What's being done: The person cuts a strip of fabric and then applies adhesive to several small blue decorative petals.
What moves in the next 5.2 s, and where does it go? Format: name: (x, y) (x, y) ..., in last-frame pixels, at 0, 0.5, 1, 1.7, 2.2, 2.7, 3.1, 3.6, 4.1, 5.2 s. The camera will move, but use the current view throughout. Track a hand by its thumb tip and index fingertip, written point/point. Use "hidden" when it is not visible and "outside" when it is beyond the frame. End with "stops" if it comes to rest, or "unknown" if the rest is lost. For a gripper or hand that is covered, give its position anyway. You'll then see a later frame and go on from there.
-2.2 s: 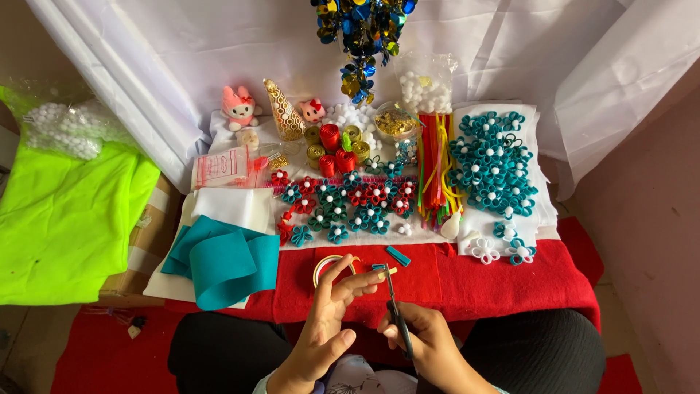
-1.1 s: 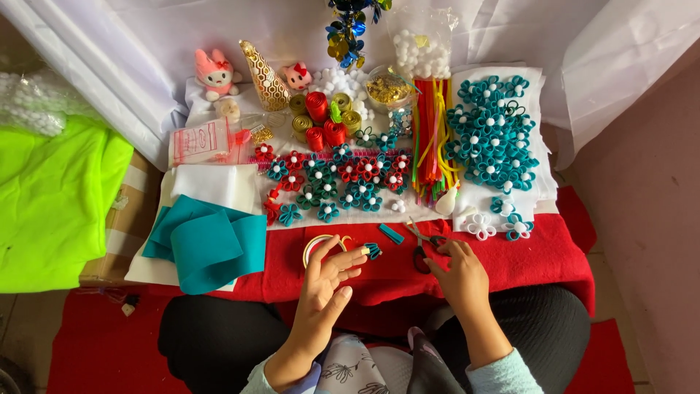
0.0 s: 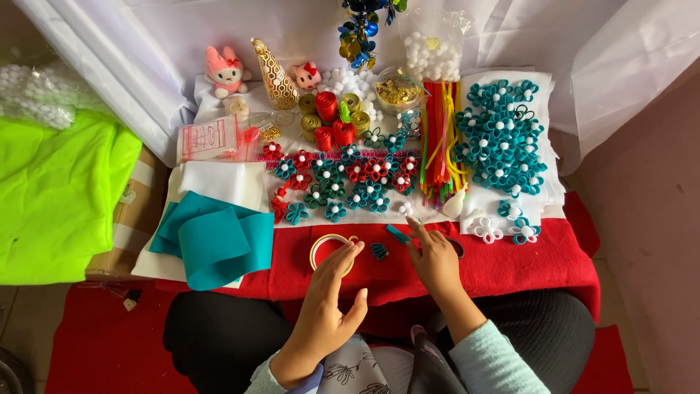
small teal ribbon strip: hidden hidden (375, 280) (371, 291) (360, 286) (358, 284) (354, 282) (355, 282) (358, 284) (360, 286)
small piece of tape: (409, 219) (417, 212) (409, 240) (399, 240) (394, 249) (386, 257) (377, 274) (371, 281) (368, 283) (366, 284)
left hand: (364, 294)/(358, 245) (368, 295)/(364, 253) (374, 294)/(376, 272) (367, 302)/(363, 290) (363, 295)/(360, 282) (364, 292)/(360, 281) (358, 290)/(358, 278) (360, 290)/(359, 279) (363, 293)/(361, 281) (362, 290)/(358, 284)
right hand: (411, 246)/(410, 217) (412, 246)/(417, 212) (389, 297)/(413, 246) (382, 301)/(403, 246) (387, 300)/(397, 254) (383, 305)/(389, 262) (389, 303)/(384, 280) (386, 301)/(377, 284) (384, 295)/(371, 288) (373, 311)/(372, 300)

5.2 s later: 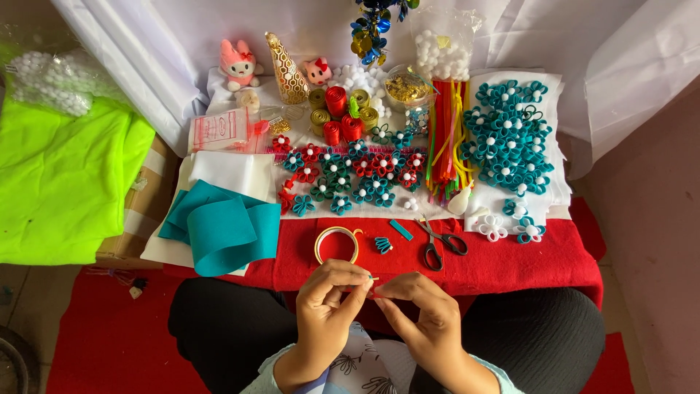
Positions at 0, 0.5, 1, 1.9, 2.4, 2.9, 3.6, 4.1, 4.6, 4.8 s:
cluster of teal ribbon petals: (383, 245) (383, 245) (383, 245) (383, 245) (390, 251) (390, 258) (387, 285) (392, 291) (395, 300) (396, 300)
small teal ribbon strip: (369, 281) (376, 286) (380, 290) (415, 276) (439, 285) (425, 297) (393, 309) stops
left hand: (370, 285)/(367, 279) (374, 293)/(370, 284) (374, 301)/(375, 291) (365, 263)/(367, 241) (388, 252)/(389, 244) (388, 270)/(390, 251) (385, 301)/(389, 285) (385, 310)/(391, 292) (384, 319)/(395, 301) (398, 330)/(395, 301)
right hand: (380, 306)/(380, 295) (382, 300)/(384, 287) (383, 302)/(387, 292) (423, 287)/(427, 282) (445, 296)/(447, 289) (434, 305)/(432, 298) (407, 317)/(414, 314) (405, 314)/(415, 311) (406, 311)/(414, 306) (407, 309)/(415, 307)

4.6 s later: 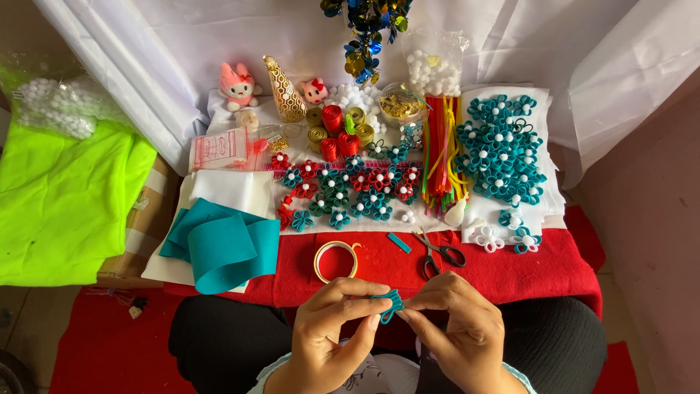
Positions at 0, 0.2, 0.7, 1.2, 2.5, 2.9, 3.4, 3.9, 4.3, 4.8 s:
cluster of teal ribbon petals: (389, 303) (391, 303) (391, 314) (388, 288) (374, 262) stops
small piece of tape: hidden hidden hidden hidden hidden (411, 250) (385, 293) (383, 300) stops
left hand: (379, 323)/(390, 304) (393, 333)/(389, 304) (385, 327)/(383, 315) (380, 300)/(378, 289) (371, 270)/(376, 253) (375, 268)/(376, 256) (382, 305)/(385, 291) (380, 311)/(383, 300) stops
right hand: (401, 315)/(409, 310) (402, 313)/(410, 311) (393, 331)/(395, 302) (400, 304)/(401, 280) (419, 239)/(421, 236) (413, 253)/(413, 250) (391, 301)/(388, 299) (391, 308)/(386, 306) stops

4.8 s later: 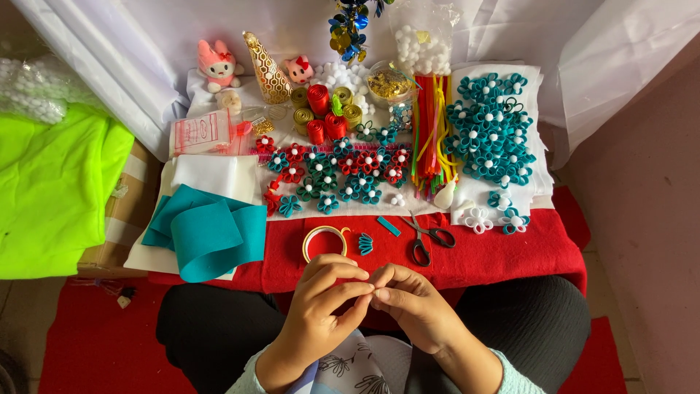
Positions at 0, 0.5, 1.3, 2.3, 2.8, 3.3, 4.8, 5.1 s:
right hand: (381, 294)/(380, 289) (381, 298)/(378, 289) (384, 294)/(381, 293) (382, 300)/(378, 299) (377, 309)/(377, 298) (381, 306)/(381, 300) stops

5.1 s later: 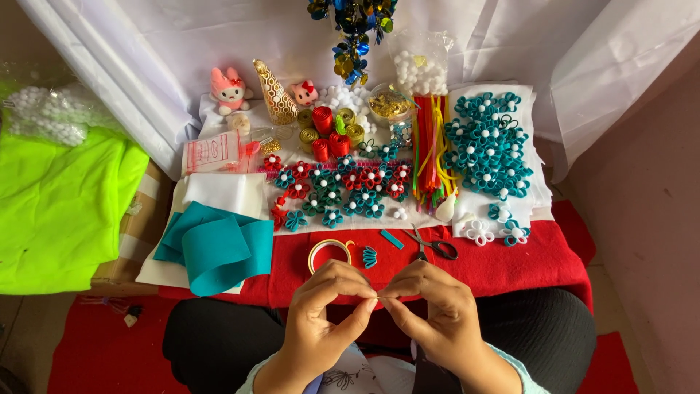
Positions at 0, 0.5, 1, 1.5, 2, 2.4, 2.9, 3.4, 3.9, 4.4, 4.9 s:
roll of double-sided tape: (329, 259) (329, 259) (329, 259) (329, 259) (329, 259) (329, 259) (329, 259) (331, 257) (314, 253) stops
small piece of tape: (378, 297) (385, 262) hidden hidden hidden hidden hidden hidden hidden hidden hidden
left hand: (374, 301)/(373, 296) (357, 269)/(366, 251) (359, 266)/(377, 239) (368, 273)/(385, 241) (372, 272)/(390, 241) (371, 274)/(380, 234) (371, 272)/(383, 236) (349, 280)/(339, 228) (329, 278)/(319, 226) (372, 279)/(378, 237) (374, 272)/(366, 232)
right hand: (388, 304)/(385, 298) (390, 268)/(390, 268) (377, 274)/(375, 275) (382, 276)/(379, 274) (385, 271)/(384, 268) (385, 271)/(384, 269) (383, 270)/(382, 268) (385, 271)/(385, 270) (387, 271)/(386, 269) (385, 271)/(383, 269) (380, 268)/(379, 266)

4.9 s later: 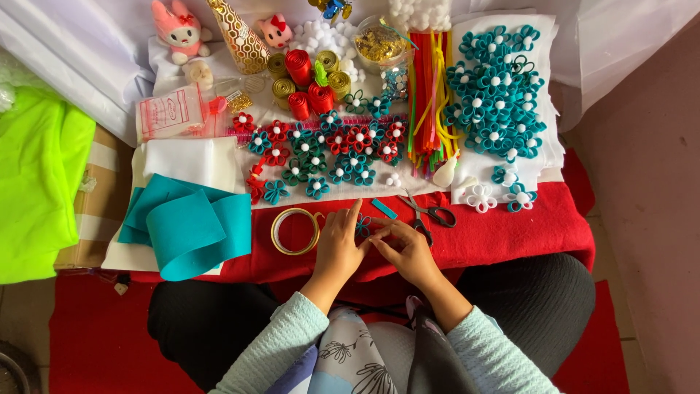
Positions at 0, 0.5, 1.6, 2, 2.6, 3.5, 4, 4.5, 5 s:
left hand: (370, 242)/(360, 200) (366, 246)/(360, 207) (361, 242)/(368, 216) (352, 231)/(362, 226) stops
right hand: (376, 242)/(374, 239) (374, 239)/(372, 236) (377, 235)/(376, 232) (375, 237)/(372, 234) (372, 236)/(370, 231) (367, 232)/(366, 230) stops

